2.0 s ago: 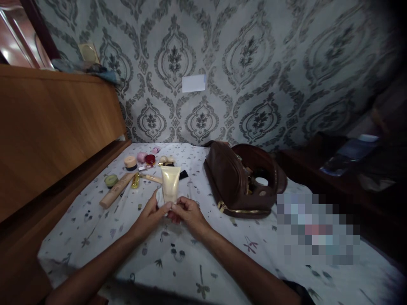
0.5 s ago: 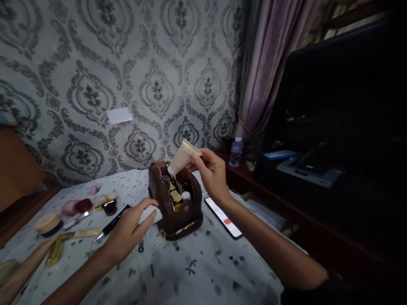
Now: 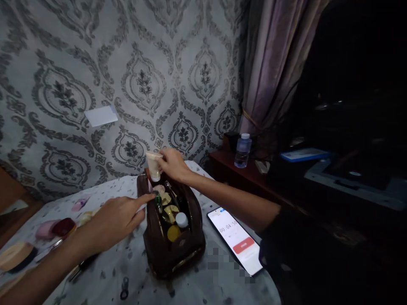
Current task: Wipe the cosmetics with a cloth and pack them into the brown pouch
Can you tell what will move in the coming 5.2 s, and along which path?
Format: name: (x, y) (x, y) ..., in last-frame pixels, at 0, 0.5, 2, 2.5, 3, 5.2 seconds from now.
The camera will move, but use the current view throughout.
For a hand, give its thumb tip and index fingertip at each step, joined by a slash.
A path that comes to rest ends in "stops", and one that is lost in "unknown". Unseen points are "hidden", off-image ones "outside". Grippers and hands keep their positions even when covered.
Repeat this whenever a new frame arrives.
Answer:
cream cosmetic tube: (154, 166) (151, 172) (148, 181) (150, 178) (150, 179) hidden
left hand: (143, 207)/(154, 196) (136, 214)/(145, 199) (130, 221)/(140, 196) (131, 221)/(141, 196) (132, 222)/(142, 196) (31, 261)/(50, 245)
right hand: (157, 158)/(155, 160) (154, 170)/(151, 171) (152, 185)/(151, 182) (153, 181)/(151, 187) (150, 177)/(149, 183) unknown

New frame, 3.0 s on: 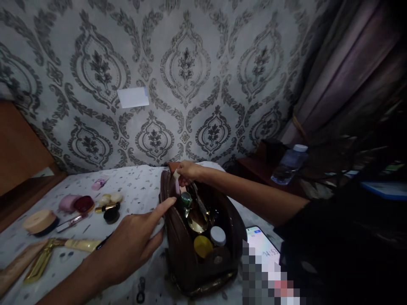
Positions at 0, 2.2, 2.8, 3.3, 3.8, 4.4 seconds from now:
left hand: (160, 226)/(174, 198) (52, 236)/(70, 224) (72, 245)/(87, 235) (74, 206)/(82, 202) (87, 207)/(82, 202) (73, 192)/(66, 192)

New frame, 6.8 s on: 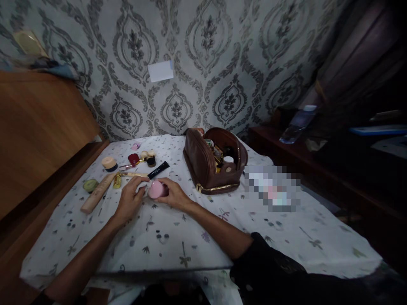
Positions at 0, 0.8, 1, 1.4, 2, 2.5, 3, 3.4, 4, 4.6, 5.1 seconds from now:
white wiping cloth: (144, 190) (146, 188) (145, 193) (144, 192) (154, 200) (138, 193) (147, 186) (150, 188) (143, 191) (147, 182) (154, 183)
left hand: (144, 186)/(150, 181) (149, 184)/(150, 181) (150, 189)/(152, 188) (148, 189)/(150, 187) (146, 202)/(163, 199) (138, 198)/(144, 195) (144, 185)/(152, 181) (148, 191)/(155, 184) (147, 185)/(152, 184) (145, 187)/(154, 179) (147, 195)/(157, 181)
right hand: (153, 202)/(153, 181) (153, 203)/(153, 183) (154, 200)/(154, 183) (153, 203)/(153, 183) (154, 202)/(152, 184) (152, 202)/(152, 183) (154, 200)/(154, 183) (154, 196)/(157, 183) (153, 197)/(156, 184) (153, 198)/(157, 185) (159, 187)/(158, 179)

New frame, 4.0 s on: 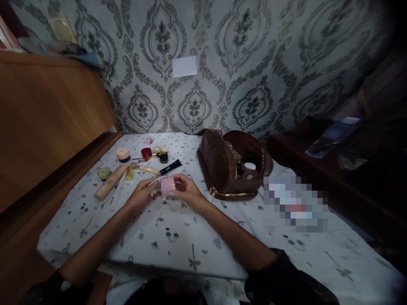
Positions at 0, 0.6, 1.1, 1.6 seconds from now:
white wiping cloth: (156, 186) (163, 178) (171, 180) (158, 182)
pink round jar: (167, 186) (167, 188) (177, 181) (173, 180)
left hand: (162, 181)/(165, 181) (161, 183)/(170, 176) (163, 191)/(176, 179) (163, 182)/(164, 172)
right hand: (168, 194)/(171, 181) (167, 195)/(171, 183) (176, 185)/(173, 177) (173, 186)/(175, 176)

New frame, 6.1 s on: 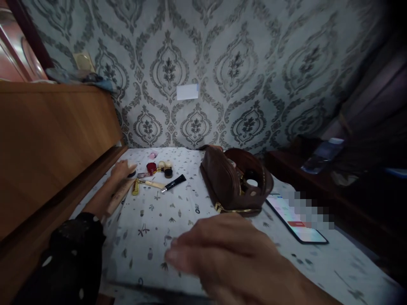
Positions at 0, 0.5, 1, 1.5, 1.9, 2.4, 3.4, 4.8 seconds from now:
white wiping cloth: (148, 194) (153, 196) (159, 198) (158, 201) (157, 202) (159, 204) (161, 207) (162, 203)
beige and navy jar: (130, 169) (147, 174) (170, 200) (163, 212) (164, 213) (167, 212) (171, 202) (175, 201)
left hand: (135, 165)/(129, 163) (146, 164)/(149, 167) (161, 189)/(169, 188) (164, 194)/(160, 202) (163, 193)/(156, 203) (164, 198)/(161, 205) (171, 212)/(172, 195) (169, 197)/(173, 196)
right hand: (194, 247)/(162, 242) (173, 206)/(173, 191) (171, 210)/(175, 194) (166, 222)/(167, 202) (166, 224)/(167, 205) (168, 219)/(169, 200) (172, 211)/(174, 197) (173, 212)/(177, 191)

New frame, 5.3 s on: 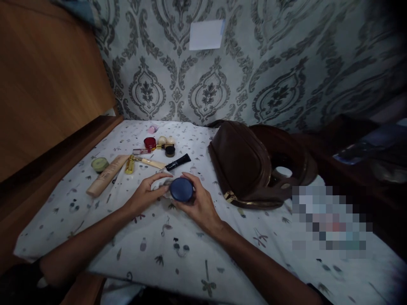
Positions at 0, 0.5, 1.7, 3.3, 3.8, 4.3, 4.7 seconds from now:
white wiping cloth: (163, 186) (167, 194) (169, 193) hidden hidden (162, 191) (168, 192)
beige and navy jar: (181, 190) (179, 196) (197, 194) (241, 130) (245, 130) (248, 131) (248, 131)
left hand: (172, 184)/(173, 177) (177, 201)/(181, 182) (177, 188)/(171, 183) unknown
right hand: (173, 199)/(181, 175) (173, 202)/(178, 190) (187, 215)/(194, 179) (242, 138)/(237, 129) (246, 140)/(239, 131) (264, 119)/(257, 121) (204, 219)/(199, 213)

